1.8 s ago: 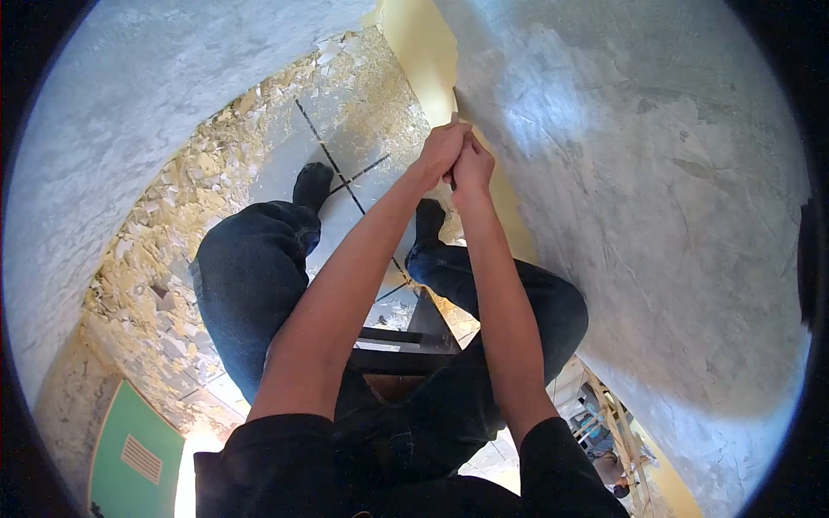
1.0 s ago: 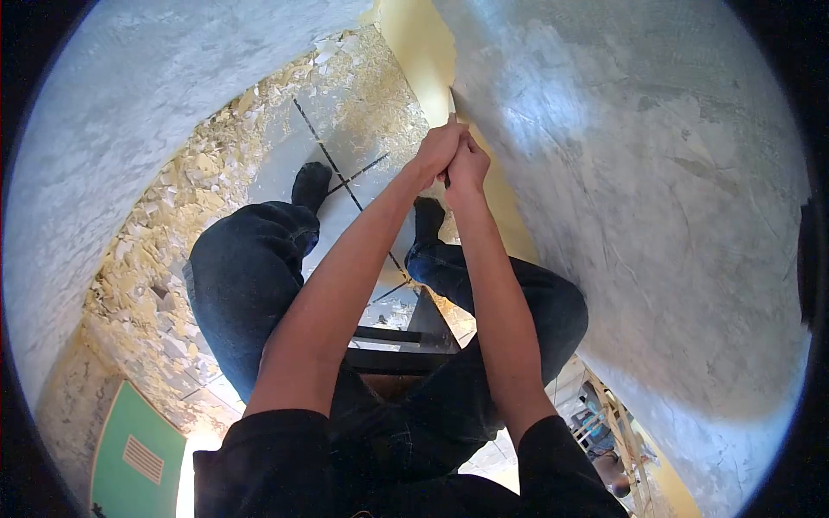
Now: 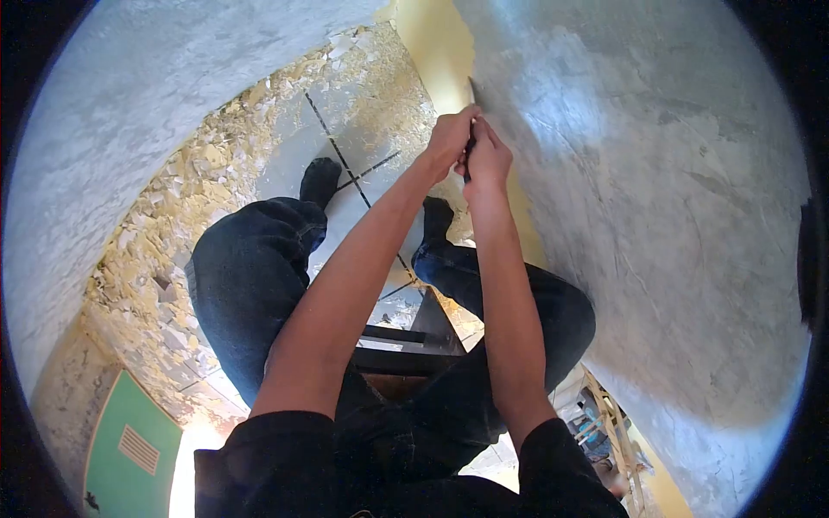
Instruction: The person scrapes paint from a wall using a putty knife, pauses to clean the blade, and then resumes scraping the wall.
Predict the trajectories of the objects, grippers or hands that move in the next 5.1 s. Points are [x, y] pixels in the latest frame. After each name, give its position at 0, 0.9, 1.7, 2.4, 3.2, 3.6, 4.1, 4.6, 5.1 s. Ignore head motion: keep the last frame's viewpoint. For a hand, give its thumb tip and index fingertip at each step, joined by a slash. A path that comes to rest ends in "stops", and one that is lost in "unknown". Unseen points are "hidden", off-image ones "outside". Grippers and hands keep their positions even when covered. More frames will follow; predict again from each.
putty knife with black and yellow handle: [473, 126] [475, 122] [468, 115] [467, 119] [508, 363] [448, 450] [471, 445] [446, 464] [455, 479]
left hand: [474, 106]/[479, 130] [470, 104]/[474, 130] [476, 101]/[475, 124] [467, 96]/[470, 114] [354, 191]/[370, 146] [417, 439]/[428, 424] [455, 443]/[473, 414] [433, 460]/[441, 449] [429, 471]/[439, 462]
right hand: [478, 121]/[468, 118] [477, 124]/[470, 118] [473, 119]/[466, 113] [474, 119]/[463, 115] [497, 408]/[509, 336] [449, 479]/[447, 429] [462, 472]/[471, 426] [450, 487]/[453, 446] [448, 496]/[445, 465]

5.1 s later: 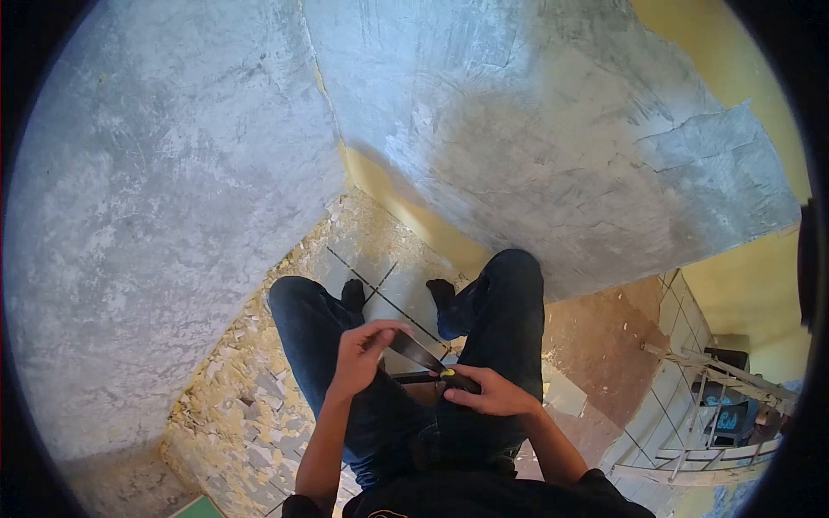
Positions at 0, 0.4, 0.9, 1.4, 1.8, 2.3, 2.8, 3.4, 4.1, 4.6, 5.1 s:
putty knife with black and yellow handle: [438, 366] [462, 332] [459, 339] [466, 326] [420, 352] [324, 250] [311, 230] [275, 230] [269, 237] [316, 227] [382, 226]
dark wooden stool: [414, 377] [414, 377] [414, 377] [414, 377] [414, 377] [414, 377] [387, 386] [447, 365] [441, 404] [429, 334] [429, 334]
left hand: [392, 331]/[398, 325] [313, 310]/[322, 308] [335, 312]/[341, 307] [385, 299]/[384, 287] [393, 328]/[385, 311] [299, 246]/[287, 243] [289, 229]/[281, 228] [254, 225]/[252, 215] [250, 229]/[251, 223] [305, 219]/[304, 218] [378, 209]/[376, 210]
right hand: [446, 395]/[436, 369] [464, 356]/[457, 340] [461, 361]/[459, 345] [463, 352]/[461, 336] [445, 365]/[435, 348] [484, 333]/[482, 328] [456, 387]/[457, 379] [421, 436]/[427, 406] [427, 445]/[427, 443] [394, 351]/[398, 351] [379, 227]/[376, 239]

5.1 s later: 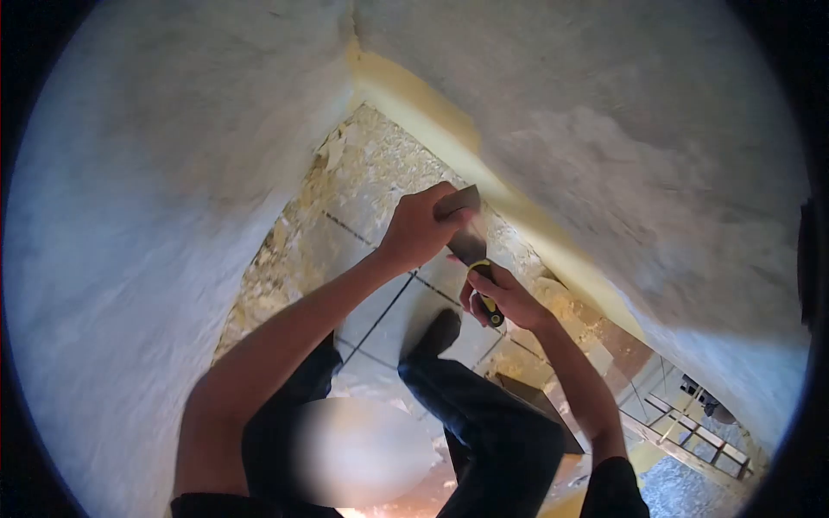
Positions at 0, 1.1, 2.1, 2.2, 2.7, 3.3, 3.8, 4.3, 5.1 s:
putty knife with black and yellow handle: [477, 256] [492, 217] [502, 212] [502, 211] [517, 213] [499, 202] [500, 205] [502, 215] [504, 213]
left hand: [464, 217]/[453, 209] [474, 211]/[465, 152] [489, 235]/[500, 176] [490, 236]/[500, 176] [506, 226]/[515, 185] [495, 223]/[497, 174] [491, 225]/[497, 177] [492, 232]/[499, 179] [494, 232]/[506, 178]
right hand: [475, 267]/[457, 271] [489, 238]/[493, 208] [505, 225]/[506, 201] [506, 223]/[507, 199] [519, 228]/[517, 204] [502, 224]/[507, 201] stops

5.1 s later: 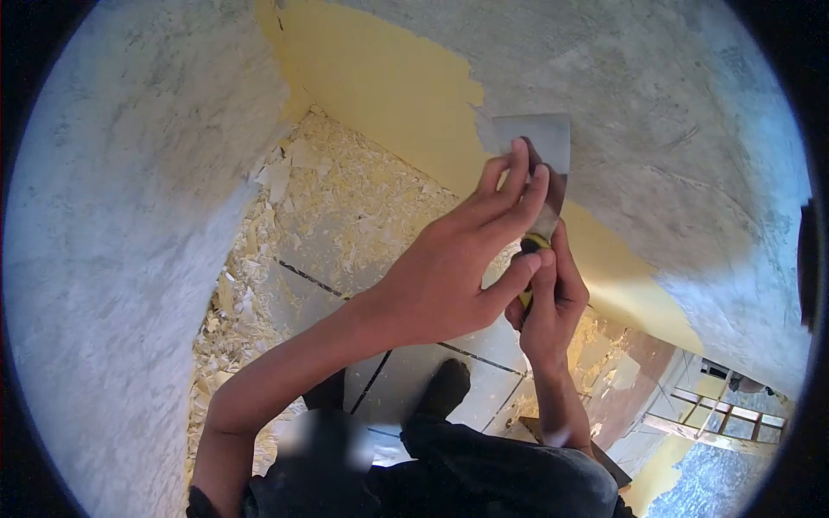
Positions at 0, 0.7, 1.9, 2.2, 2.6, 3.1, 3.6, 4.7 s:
putty knife with black and yellow handle: [541, 225] [534, 202] [537, 196] [547, 207] [548, 212] [550, 209] [536, 191] [543, 212]
left hand: [533, 261]/[543, 161] [537, 249]/[535, 152] [535, 265]/[535, 137] [533, 272]/[542, 145] [533, 276]/[542, 145] [533, 270]/[544, 142] [520, 258]/[523, 134] [263, 464]/[260, 460]
right hand: [539, 247]/[542, 205] [536, 237]/[539, 196] [538, 231]/[540, 190] [547, 235]/[548, 193] [545, 235]/[545, 194] [545, 233]/[547, 193] [544, 228]/[543, 185] [549, 241]/[543, 192]

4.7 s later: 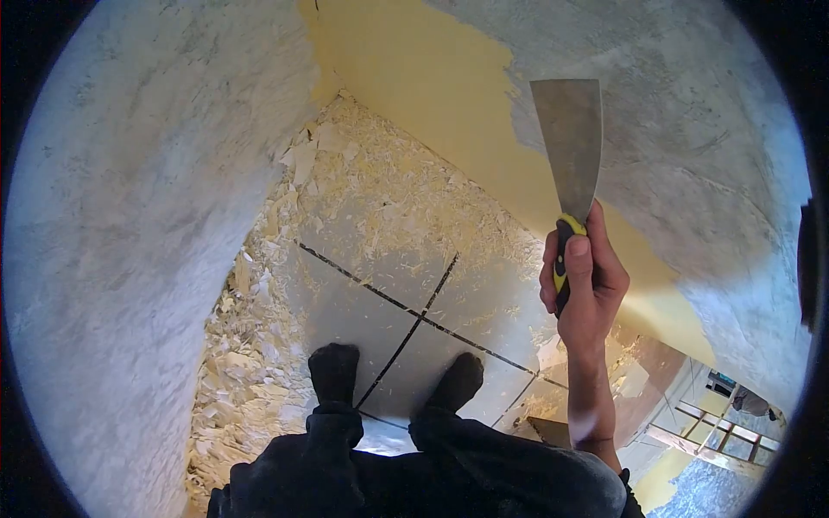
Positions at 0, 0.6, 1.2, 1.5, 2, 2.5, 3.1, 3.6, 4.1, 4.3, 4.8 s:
putty knife with black and yellow handle: [575, 207] [578, 213] [567, 188] [568, 186] [566, 181] [575, 177] [561, 148] [585, 184] [575, 183] [555, 156] [551, 144]
left hand: [266, 448]/[264, 444] [268, 434]/[264, 430] [270, 429]/[265, 427] [270, 425]/[264, 423] [273, 418]/[266, 416] [342, 326]/[339, 287] [590, 194]/[576, 73] [593, 217]/[592, 98] [574, 208]/[572, 85] [572, 197]/[552, 64] [581, 200]/[542, 59]
right hand: [581, 235]/[576, 187] [576, 246]/[577, 196] [577, 220]/[579, 175] [580, 224]/[581, 179] [575, 215]/[576, 171] [584, 206]/[583, 164] [568, 193]/[569, 146] [576, 213]/[576, 166] [568, 212]/[574, 165] [560, 195]/[569, 142] [545, 181]/[553, 133]

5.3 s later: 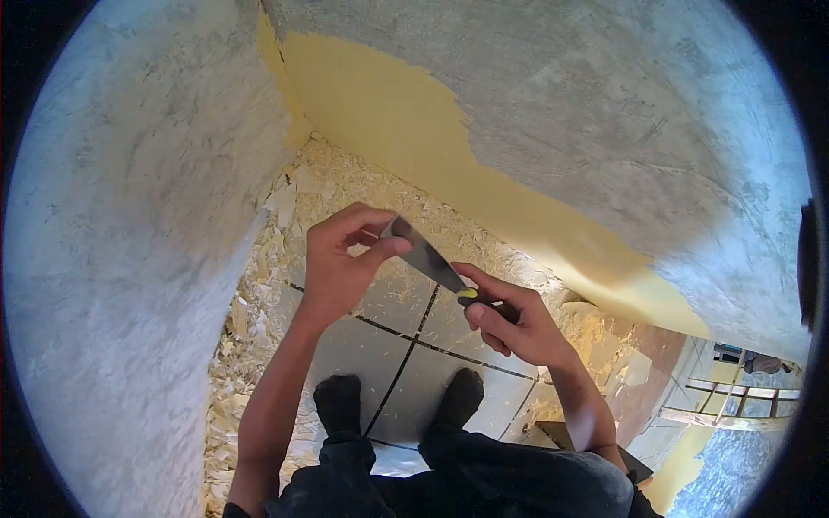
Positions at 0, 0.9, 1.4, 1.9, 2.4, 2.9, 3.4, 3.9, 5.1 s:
putty knife with black and yellow handle: [456, 285] [512, 251] [514, 235] [511, 220] [496, 205] [498, 212] [497, 203] stops
left hand: [402, 246]/[399, 219] [487, 250]/[498, 204] [451, 267]/[462, 230] [448, 280]/[461, 258] [466, 258]/[480, 217] [471, 275]/[483, 227] [467, 279]/[477, 233] [465, 280]/[476, 235] [452, 278]/[459, 234]
right hand: [472, 306]/[461, 266] [513, 256]/[486, 258] [520, 231]/[493, 245] [515, 222]/[489, 237] [501, 212]/[476, 229] stops

